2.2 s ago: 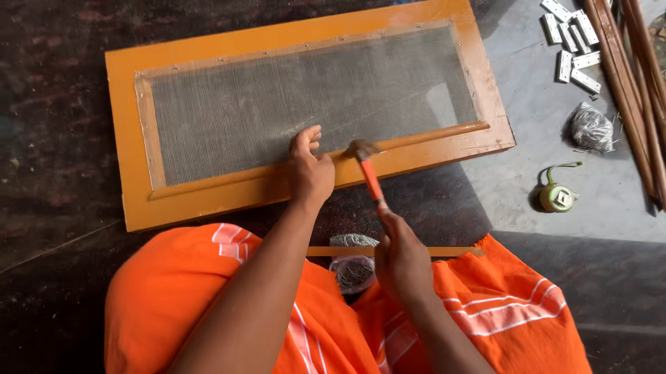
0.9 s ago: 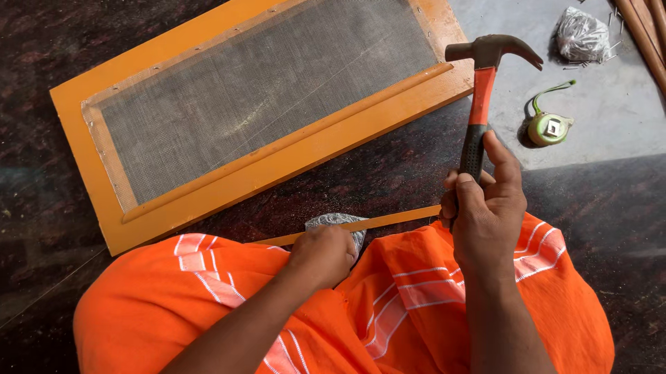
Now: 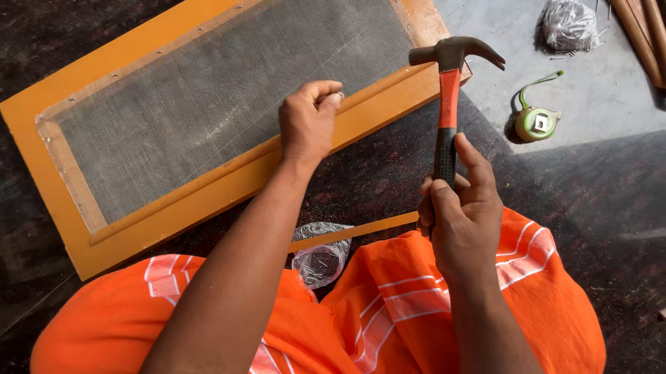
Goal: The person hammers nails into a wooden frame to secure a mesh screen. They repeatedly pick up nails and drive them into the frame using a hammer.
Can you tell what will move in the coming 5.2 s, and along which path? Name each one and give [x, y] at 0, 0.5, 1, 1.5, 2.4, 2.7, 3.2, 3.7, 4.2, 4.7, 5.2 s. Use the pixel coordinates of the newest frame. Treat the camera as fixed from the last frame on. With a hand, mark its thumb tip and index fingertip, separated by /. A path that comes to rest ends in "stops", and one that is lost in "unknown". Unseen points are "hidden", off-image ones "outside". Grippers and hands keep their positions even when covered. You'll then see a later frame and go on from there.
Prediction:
claw hammer with orange and black handle: [447, 125] [435, 126] [405, 127] [369, 125] [404, 118] [377, 124] [441, 116] [364, 132] [377, 127] [471, 172] [513, 202]
long thin wooden trim strip: [325, 238] [325, 238] [325, 238] [325, 238] [325, 238] [325, 238] [325, 238] [325, 238] [325, 238] [325, 238] [293, 230]
small metal nail: [341, 93] [341, 92] [341, 97] [336, 95] [325, 78] [325, 78] [325, 78] hidden hidden hidden hidden
left hand: [340, 94]/[341, 85] [341, 93]/[340, 93] [342, 98]/[341, 100] [338, 95]/[336, 94] [317, 94]/[312, 59] [314, 94]/[307, 55] [315, 97]/[310, 55] [316, 94]/[308, 50] [315, 91]/[308, 50] [326, 223]/[319, 227] [276, 231]/[276, 219]
right hand: [437, 182]/[458, 135] [427, 184]/[447, 139] [399, 188]/[414, 139] [377, 185]/[373, 136] [388, 174]/[412, 135] [374, 176]/[386, 144] [400, 176]/[437, 137] [368, 189]/[369, 136] [381, 183]/[381, 134] [451, 209]/[468, 179] [499, 223]/[496, 223]

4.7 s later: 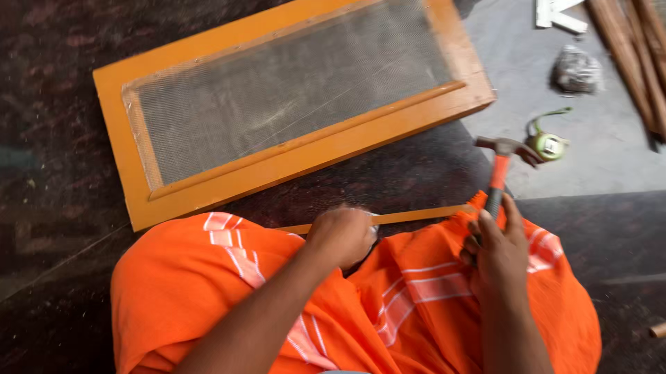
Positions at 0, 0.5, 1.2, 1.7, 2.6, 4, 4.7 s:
claw hammer with orange and black handle: [496, 185] [532, 214] [538, 203] [515, 199] [515, 171] [491, 153] [521, 154]
orange wooden frame with mesh screen: [291, 90] [291, 90] [291, 90] [291, 90] [312, 105] [267, 138] [268, 158]
long thin wooden trim strip: [375, 219] [339, 239] [330, 140] [255, 15] [276, 40] [278, 82] [278, 82]
left hand: [368, 224]/[361, 228] [321, 230]/[321, 221] [324, 149]/[311, 136] [287, 22]/outside [297, 45]/outside [366, 243]/[369, 240] [380, 263]/[381, 264]
right hand: [480, 213]/[493, 192] [520, 232]/[517, 232] [518, 220]/[516, 223] [490, 221]/[490, 227] [486, 194]/[487, 201] [472, 186]/[473, 183] [493, 180]/[492, 177]

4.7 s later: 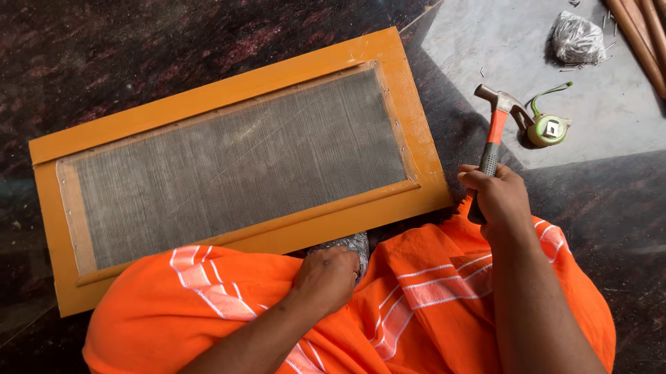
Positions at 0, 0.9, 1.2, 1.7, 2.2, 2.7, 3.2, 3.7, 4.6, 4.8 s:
claw hammer with orange and black handle: [493, 142] [483, 116] [478, 113] [473, 114] [485, 118] [482, 123] [478, 120] [478, 105] [370, 16] [357, 25]
long thin wooden trim strip: [206, 109] [213, 78] [218, 76] [216, 85] [216, 85] [216, 85] [216, 85] [216, 85] [203, 71] [199, 76]
small metal nail: hidden hidden hidden hidden hidden hidden hidden [351, 4] [340, 10] [337, 16]
left hand: [349, 268]/[351, 269] [297, 57]/[292, 57] [299, 44]/[296, 43] [323, 24]/[323, 24] [365, 255]/[358, 254] [358, 257]/[355, 253] [368, 233]/[369, 232] [349, 7]/[348, 6] [339, 16]/[338, 20] [337, 18]/[336, 19]
right hand: [464, 173]/[465, 169] [455, 153]/[460, 151] [452, 149]/[457, 149] [448, 151]/[452, 150] [458, 158]/[461, 157] [456, 161]/[462, 160] [455, 158]/[460, 158] [454, 143]/[459, 142] [377, 72]/[380, 17] [367, 66]/[363, 14]

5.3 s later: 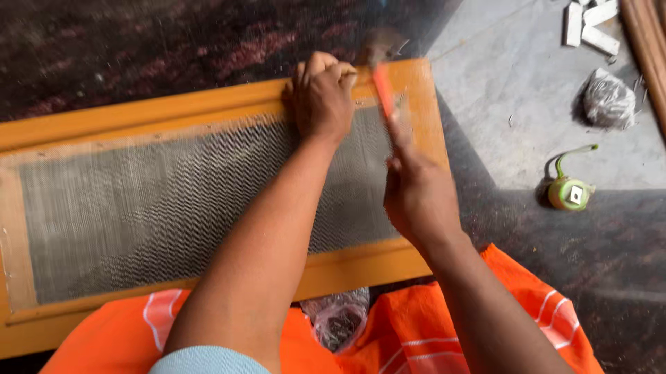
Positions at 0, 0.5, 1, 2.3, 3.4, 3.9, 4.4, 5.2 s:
claw hammer with orange and black handle: [389, 114] [482, 151] [479, 138] [417, 75] [447, 69] [449, 69] [453, 67] [437, 165]
long thin wooden trim strip: [177, 117] [197, 113] [216, 129] [202, 157] [228, 154] [231, 153] [229, 153] [200, 167]
small metal nail: [354, 73] [357, 79] [382, 98] [380, 117] stops
left hand: [353, 78]/[350, 76] [338, 92]/[331, 79] [362, 110]/[352, 102] [360, 133]/[353, 123] [358, 131]/[350, 121] [360, 130]/[352, 119] [358, 128]/[352, 121] [355, 130]/[349, 125]
right hand: [397, 164]/[400, 114] [468, 196]/[471, 167] [457, 179]/[467, 154] [410, 116]/[424, 105] [422, 104]/[434, 99] [425, 103]/[436, 96] [428, 101]/[439, 94] [433, 222]/[448, 183]

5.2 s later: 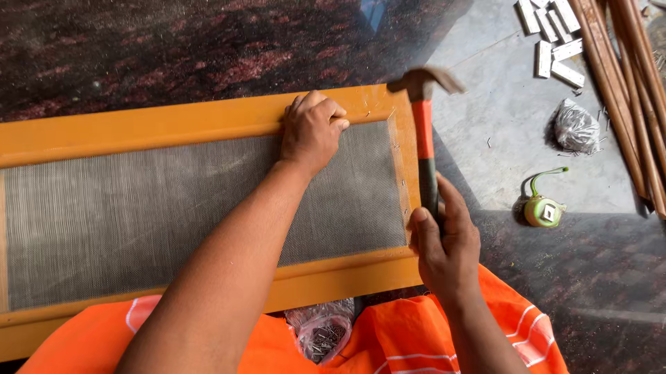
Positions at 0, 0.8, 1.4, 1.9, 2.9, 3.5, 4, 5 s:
claw hammer with orange and black handle: [426, 156] [441, 149] [406, 163] [454, 164] [472, 217] [470, 220] [335, 192] [53, 166]
long thin wooden trim strip: [193, 136] [200, 135] [200, 134] [256, 110] [256, 110] [256, 110] [256, 110] [244, 117]
small metal nail: hidden hidden hidden hidden hidden [202, 218] outside [21, 131]
left hand: [347, 121]/[342, 116] [349, 119]/[343, 115] [335, 118]/[341, 98] [346, 129]/[349, 123] [372, 322]/[363, 321] [196, 232]/[205, 203] outside [12, 135]/[8, 131]
right hand: [419, 209]/[434, 174] [431, 208]/[445, 169] [417, 208]/[422, 163] [454, 220]/[463, 183] [469, 263]/[480, 226] [467, 270]/[477, 234] [350, 256]/[360, 204] [111, 222]/[85, 168]

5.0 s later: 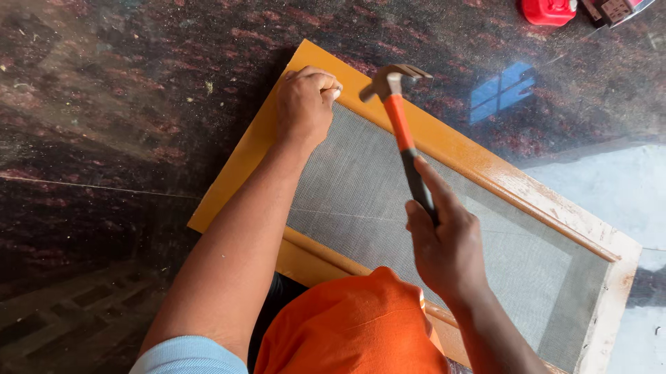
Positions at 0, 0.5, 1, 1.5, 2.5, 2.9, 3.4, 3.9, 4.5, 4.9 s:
claw hammer with orange and black handle: [407, 149] [384, 123] [375, 123] [378, 126] [405, 151] [403, 153] [400, 145] [393, 134] [416, 103] [414, 109]
left hand: [334, 89]/[336, 86] [332, 87]/[333, 84] [328, 88]/[330, 85] [326, 88]/[329, 84] [320, 75]/[319, 66] [318, 75]/[318, 68] [318, 76]/[318, 70] [316, 76]/[317, 71] stops
right hand: [413, 207]/[424, 163] [393, 182]/[400, 139] [380, 179]/[386, 133] [384, 179]/[389, 133] [407, 207]/[422, 165] [405, 208]/[420, 169] [403, 199]/[417, 158] [399, 188]/[411, 146] [411, 174]/[427, 130] [408, 180]/[423, 137]

